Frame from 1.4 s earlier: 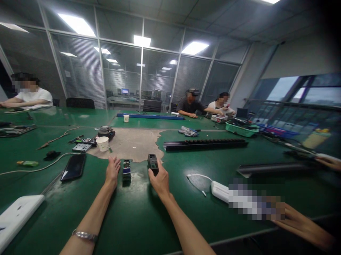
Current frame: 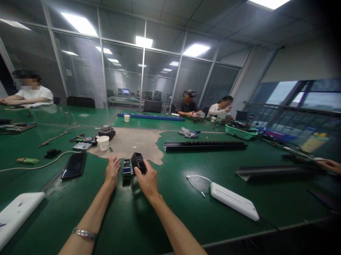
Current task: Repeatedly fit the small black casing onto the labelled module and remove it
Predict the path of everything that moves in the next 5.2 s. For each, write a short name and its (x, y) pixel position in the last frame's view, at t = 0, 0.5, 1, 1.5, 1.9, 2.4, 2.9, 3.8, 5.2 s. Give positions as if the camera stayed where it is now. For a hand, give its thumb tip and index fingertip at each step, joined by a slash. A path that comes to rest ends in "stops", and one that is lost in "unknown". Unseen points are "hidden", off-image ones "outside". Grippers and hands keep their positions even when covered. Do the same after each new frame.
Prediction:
small black casing: (139, 162) (127, 163) (127, 167) (127, 163) (150, 159) (150, 167) (151, 167) (127, 162) (136, 156)
right hand: (139, 168)/(142, 158) (124, 168)/(129, 162) (122, 177)/(131, 163) (124, 171)/(131, 160) (149, 165)/(155, 155) (150, 174)/(157, 162) (149, 174)/(157, 162) (125, 167)/(130, 160) (135, 162)/(140, 153)

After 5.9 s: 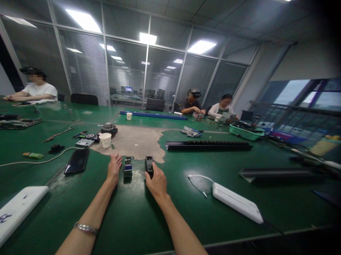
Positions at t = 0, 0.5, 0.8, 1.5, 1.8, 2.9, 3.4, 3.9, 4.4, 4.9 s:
small black casing: (149, 165) (151, 166) (150, 165) (127, 159) (127, 162) (143, 155) (152, 165) (148, 164) (128, 158) (127, 165)
right hand: (148, 173)/(153, 162) (149, 171)/(160, 159) (150, 172)/(155, 161) (123, 165)/(130, 156) (123, 170)/(129, 159) (141, 162)/(149, 151) (150, 172)/(157, 161) (149, 168)/(149, 163) (126, 164)/(129, 161) (123, 174)/(133, 160)

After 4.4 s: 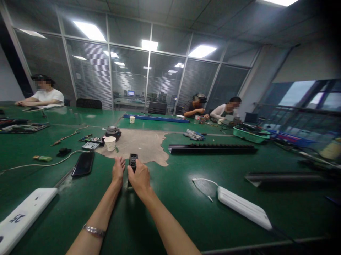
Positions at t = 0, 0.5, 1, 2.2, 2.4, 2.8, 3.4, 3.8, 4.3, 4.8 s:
small black casing: (133, 161) (132, 168) (133, 161) (157, 168) (151, 162) (133, 162) (132, 168) (132, 163) (157, 163) (158, 168)
right hand: (131, 167)/(134, 164) (128, 177)/(137, 163) (130, 168)/(140, 156) (157, 173)/(161, 164) (150, 167)/(154, 159) (131, 168)/(135, 163) (129, 178)/(138, 164) (129, 171)/(137, 160) (156, 168)/(162, 159) (158, 172)/(164, 163)

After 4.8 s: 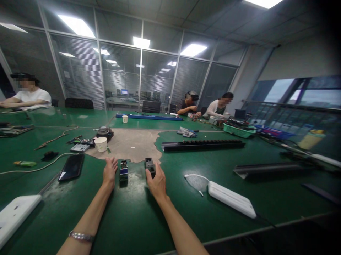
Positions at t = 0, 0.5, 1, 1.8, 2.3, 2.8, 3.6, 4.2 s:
small black casing: (150, 167) (149, 167) (126, 163) (122, 169) (127, 157) (149, 167) (139, 161) (122, 164)
right hand: (149, 171)/(156, 162) (147, 173)/(154, 162) (124, 168)/(131, 156) (117, 178)/(129, 162) (125, 164)/(135, 152) (149, 172)/(155, 161) (138, 168)/(144, 156) (118, 170)/(124, 161)

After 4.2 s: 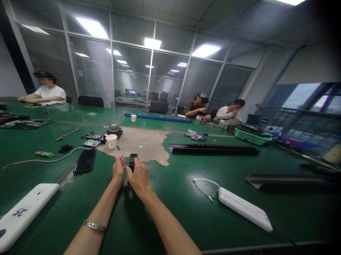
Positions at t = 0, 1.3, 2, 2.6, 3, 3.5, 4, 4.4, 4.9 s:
small black casing: (133, 161) (148, 157) (159, 166) (136, 161) (133, 163) (133, 165) (155, 158) (161, 168) (161, 167)
right hand: (129, 167)/(135, 159) (146, 162)/(152, 154) (158, 173)/(164, 163) (134, 166)/(140, 158) (128, 170)/(135, 161) (128, 174)/(137, 162) (154, 165)/(161, 154) (159, 175)/(167, 163) (160, 173)/(166, 162)

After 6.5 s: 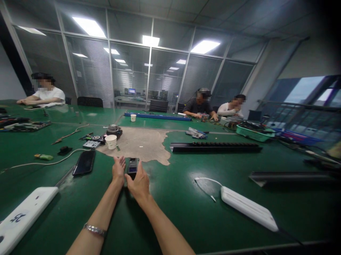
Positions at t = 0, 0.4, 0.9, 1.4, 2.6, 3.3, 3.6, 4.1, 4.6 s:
small black casing: (133, 166) (138, 156) (162, 166) (161, 167) (132, 167) (142, 155) (159, 164) (160, 167) (135, 162)
left hand: (115, 158)/(124, 156) (118, 159)/(124, 155) (123, 159)/(126, 156) unknown
right hand: (128, 176)/(141, 161) (137, 161)/(144, 152) (162, 172)/(166, 162) (161, 174)/(165, 163) (129, 177)/(136, 164) (140, 163)/(149, 153) (161, 170)/(162, 163) (159, 173)/(163, 163) (133, 167)/(138, 160)

